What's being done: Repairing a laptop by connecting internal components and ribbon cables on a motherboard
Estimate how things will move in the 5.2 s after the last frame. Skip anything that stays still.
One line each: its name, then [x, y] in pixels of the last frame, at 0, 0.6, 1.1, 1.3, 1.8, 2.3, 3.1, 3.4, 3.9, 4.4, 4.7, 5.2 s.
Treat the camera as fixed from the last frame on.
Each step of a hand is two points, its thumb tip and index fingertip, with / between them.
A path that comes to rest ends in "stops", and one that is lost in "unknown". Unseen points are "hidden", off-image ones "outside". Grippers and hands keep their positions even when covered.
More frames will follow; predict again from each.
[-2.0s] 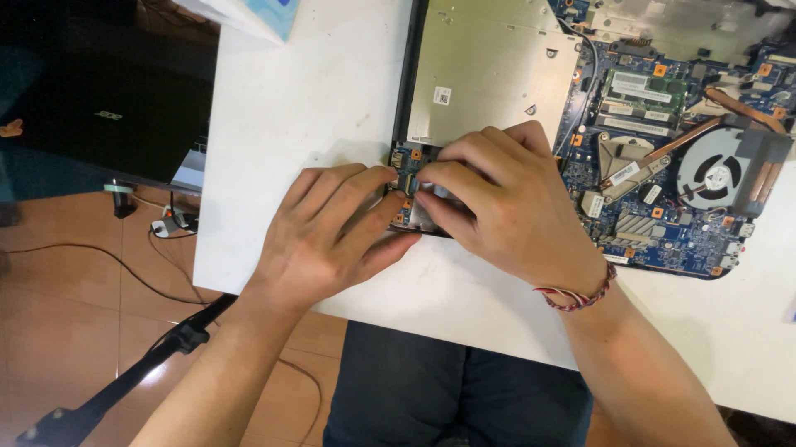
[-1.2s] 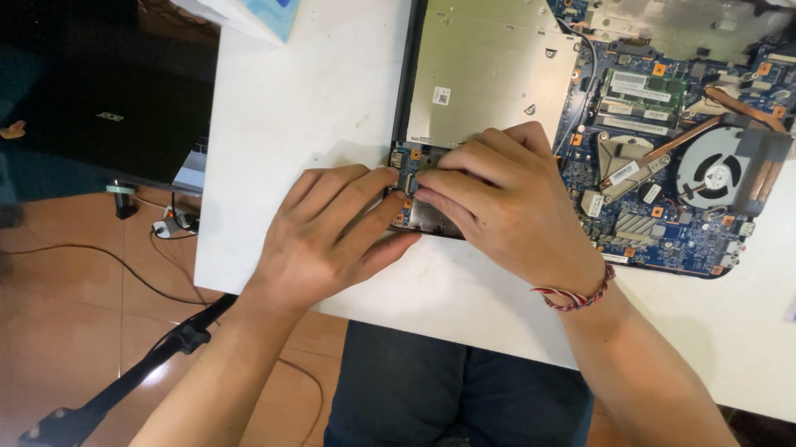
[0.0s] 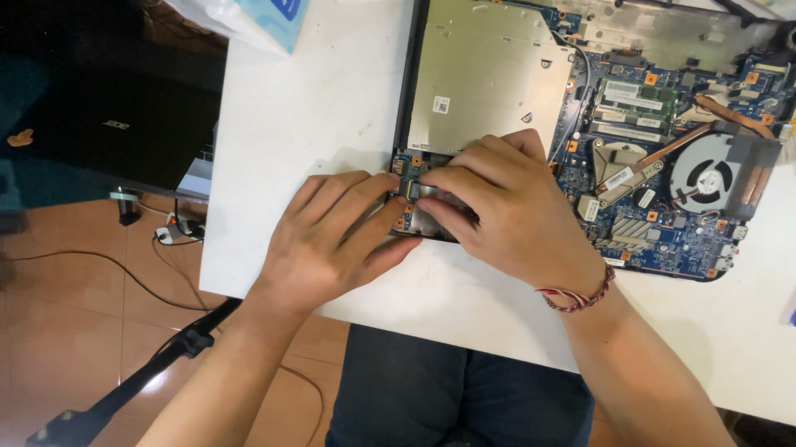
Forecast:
left hand: [424, 232]/[406, 203] [423, 233]/[404, 203] [424, 233]/[402, 206] [426, 232]/[404, 206] [425, 233]/[402, 206] [425, 234]/[404, 202] [431, 240]/[410, 198] [428, 240]/[400, 190] stops
right hand: [420, 195]/[430, 189] [418, 192]/[429, 194] [419, 187]/[427, 191] [417, 190]/[431, 190] [417, 189]/[429, 188] [416, 194]/[429, 189] [445, 186]/[435, 185] [435, 191]/[436, 192] [419, 196]/[431, 193] [418, 193]/[429, 193] [424, 195]/[431, 201] [427, 194]/[434, 198]

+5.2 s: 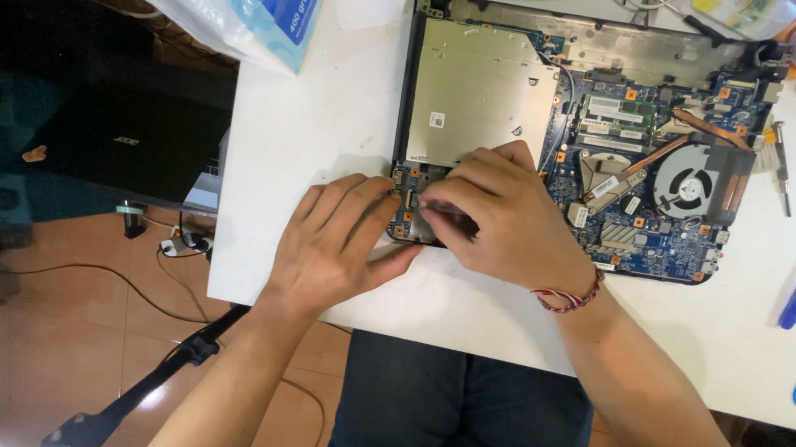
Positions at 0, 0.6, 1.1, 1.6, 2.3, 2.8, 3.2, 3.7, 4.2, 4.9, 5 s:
small silver precision screwdriver: [782, 165] [782, 165] [782, 165] [782, 165] [782, 165] [781, 160] [779, 156] outside outside outside outside
left hand: [427, 240]/[396, 199] [426, 240]/[408, 201] [420, 231]/[393, 191] [415, 223]/[399, 190] [412, 221]/[394, 185] [690, 257]/[692, 227] outside outside outside outside outside
right hand: [425, 202]/[430, 206] [426, 200]/[427, 211] [419, 199]/[421, 204] [419, 200]/[422, 201] [461, 187]/[457, 183] outside [791, 175]/[783, 157] outside outside outside outside

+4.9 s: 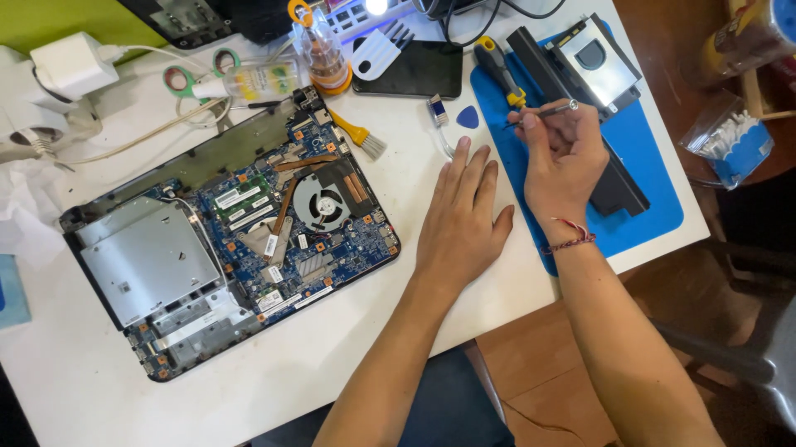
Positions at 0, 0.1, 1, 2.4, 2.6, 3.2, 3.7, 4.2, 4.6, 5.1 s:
small silver precision screwdriver: [544, 113] [545, 114] [240, 233] [158, 275] [144, 285] [140, 295] [139, 299] [141, 301] [130, 303] [102, 342]
left hand: [512, 206]/[496, 163] [512, 207]/[498, 168] [240, 294]/[196, 265] [148, 319]/[144, 316] [142, 328]/[136, 325] [159, 332]/[140, 332] [163, 327]/[143, 330] [166, 327]/[129, 326] [82, 358]/[65, 346] [126, 360]/[93, 330]
right hand: [529, 114]/[543, 106] [532, 113]/[545, 105] [241, 232]/[264, 219] [154, 283]/[175, 261] [142, 290]/[167, 264] [140, 300]/[164, 272] [143, 306]/[159, 280] [145, 307]/[154, 285] [136, 311]/[140, 288] [113, 349]/[103, 332]

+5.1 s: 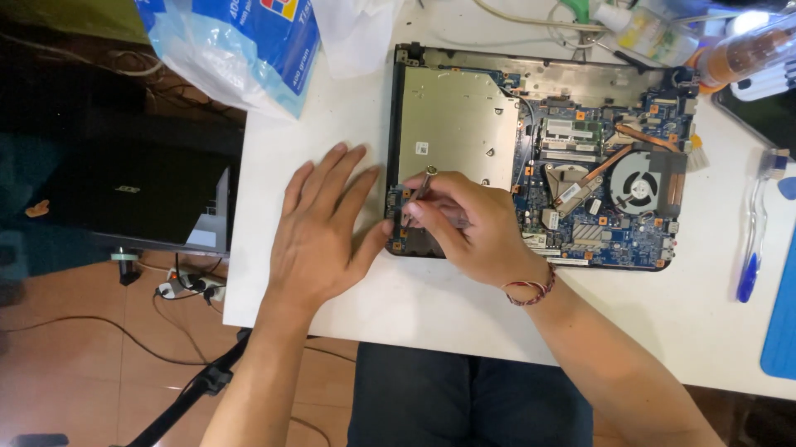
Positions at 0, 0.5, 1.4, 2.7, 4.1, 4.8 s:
small silver precision screwdriver: [420, 192] [444, 163] [415, 187] [409, 199] [410, 209] [402, 214]
left hand: [395, 219]/[377, 171] [388, 212]/[376, 168] [393, 227]/[399, 197] stops
right hand: [415, 204]/[411, 182] [437, 173]/[438, 157] [408, 203]/[412, 194] [401, 211]/[404, 204] [404, 223]/[412, 192] [403, 222]/[402, 209]

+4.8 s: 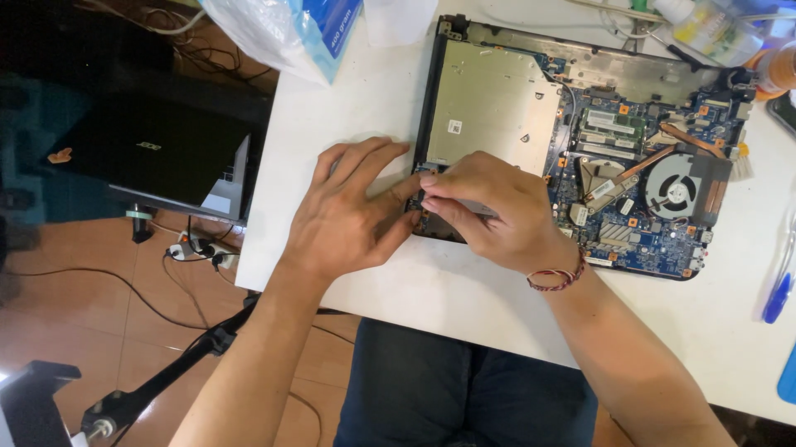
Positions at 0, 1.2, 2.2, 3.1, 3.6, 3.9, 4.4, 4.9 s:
small silver precision screwdriver: [430, 191] [426, 191] [427, 193] [495, 176] [512, 161] [572, 168] [739, 183] outside
left hand: [415, 207]/[424, 178] [415, 209]/[420, 177] [415, 209]/[423, 175] [417, 212]/[413, 148] [411, 212]/[386, 116] [510, 181]/[543, 171] [739, 227]/[779, 197] outside
right hand: [430, 200]/[432, 186] [442, 190]/[430, 165] [437, 193]/[424, 179] [501, 160]/[516, 126] [519, 161]/[505, 139] [575, 171]/[579, 155] [750, 183]/[758, 167] outside

